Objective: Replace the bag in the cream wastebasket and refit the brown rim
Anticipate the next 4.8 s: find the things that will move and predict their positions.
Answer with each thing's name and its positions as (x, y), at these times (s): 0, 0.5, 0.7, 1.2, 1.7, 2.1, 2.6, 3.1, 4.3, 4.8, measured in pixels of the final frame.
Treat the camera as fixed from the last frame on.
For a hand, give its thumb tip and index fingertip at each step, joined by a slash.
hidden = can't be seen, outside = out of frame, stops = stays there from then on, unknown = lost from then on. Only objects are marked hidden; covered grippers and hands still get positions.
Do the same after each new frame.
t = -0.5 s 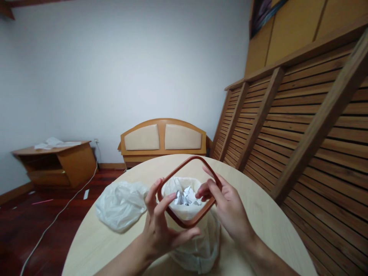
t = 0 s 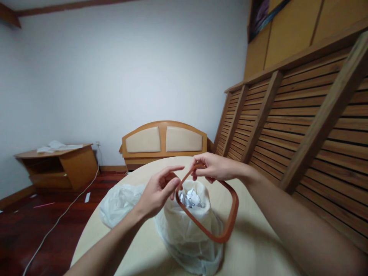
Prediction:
brown rectangular rim: (207, 203) (188, 183) (184, 189) (185, 193) (188, 195) (187, 196) (186, 198) (182, 170) (142, 161) (142, 161)
cream wastebasket lined with a white bag: (188, 219) (188, 219) (188, 219) (185, 218) (188, 219) (187, 222) (187, 223) (184, 189) (144, 171) (144, 171)
left hand: (182, 177)/(185, 167) (174, 179)/(177, 170) (170, 184)/(173, 175) (170, 187)/(172, 181) (170, 190)/(173, 183) (169, 192)/(172, 182) (170, 193)/(174, 182) (181, 182)/(180, 180) (190, 199)/(189, 194) (191, 208)/(192, 197)
right hand: (191, 174)/(191, 174) (190, 206)/(175, 165) (188, 214)/(174, 173) (195, 218)/(181, 175) (194, 221)/(184, 176) (194, 224)/(185, 179) (191, 224)/(184, 179) (199, 196)/(203, 174) (194, 200)/(193, 190) (193, 207)/(192, 194)

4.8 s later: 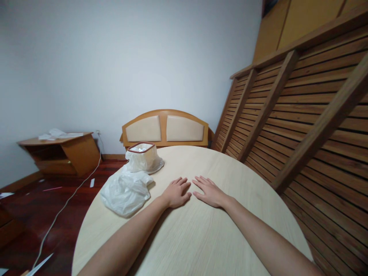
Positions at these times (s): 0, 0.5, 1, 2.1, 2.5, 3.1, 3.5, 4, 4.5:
brown rectangular rim: (141, 148) (141, 148) (141, 148) (147, 146) (174, 149) (196, 167) (194, 170) (194, 169) (196, 177)
cream wastebasket lined with a white bag: (143, 158) (143, 158) (143, 158) (150, 157) (177, 162) (197, 187) (195, 191) (195, 191) (196, 199)
left hand: (190, 195)/(191, 184) (190, 195)/(191, 184) (184, 184)/(184, 181) (153, 150)/(152, 152) (176, 157)/(175, 158) (192, 182)/(191, 184) (188, 187)/(192, 167) (189, 190)/(184, 151) (190, 195)/(176, 157)
right hand: (192, 194)/(192, 181) (192, 194)/(191, 181) (192, 195)/(192, 182) (193, 193)/(192, 181) (196, 191)/(194, 186) (197, 163)/(195, 154) (194, 184)/(191, 159) (186, 186)/(183, 163) (182, 196)/(179, 169)

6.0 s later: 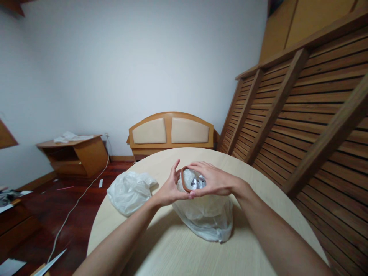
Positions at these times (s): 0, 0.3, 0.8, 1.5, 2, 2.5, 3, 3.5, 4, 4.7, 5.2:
brown rectangular rim: (201, 179) (201, 179) (200, 177) (197, 177) (193, 177) (193, 175) (194, 174) (197, 165) (205, 161) (237, 170) (243, 173)
cream wastebasket lined with a white bag: (201, 202) (201, 202) (200, 201) (198, 200) (195, 199) (195, 198) (195, 198) (195, 198) (196, 198) (194, 187) (194, 186)
left hand: (193, 197)/(179, 158) (194, 198)/(181, 160) (190, 201)/(177, 158) (186, 192)/(177, 157) (187, 192)/(178, 158) (188, 193)/(180, 159) (185, 191)/(181, 160) (186, 180)/(188, 180) (188, 185)/(190, 176) (187, 179)/(191, 175) (185, 179)/(192, 173)
right hand: (190, 200)/(184, 172) (190, 199)/(184, 170) (189, 196)/(183, 164) (205, 196)/(193, 166) (201, 197)/(191, 166) (201, 196)/(192, 163) (201, 191)/(194, 159) (205, 181)/(199, 166) (212, 175)/(210, 173) (234, 171)/(232, 172) (234, 176)/(233, 176)

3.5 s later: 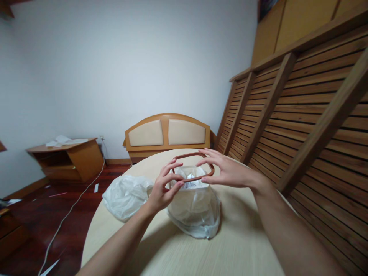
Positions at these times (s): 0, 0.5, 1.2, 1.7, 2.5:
brown rectangular rim: (193, 166) (201, 162) (233, 170) (239, 172) (237, 173)
cream wastebasket lined with a white bag: (191, 199) (192, 199) (191, 188) stops
left hand: (182, 182)/(184, 181) (184, 186)/(187, 177) stops
right hand: (201, 182)/(195, 168) (208, 176)/(206, 173) (230, 171)/(228, 172) (230, 176)/(229, 176) (222, 177)/(222, 171)

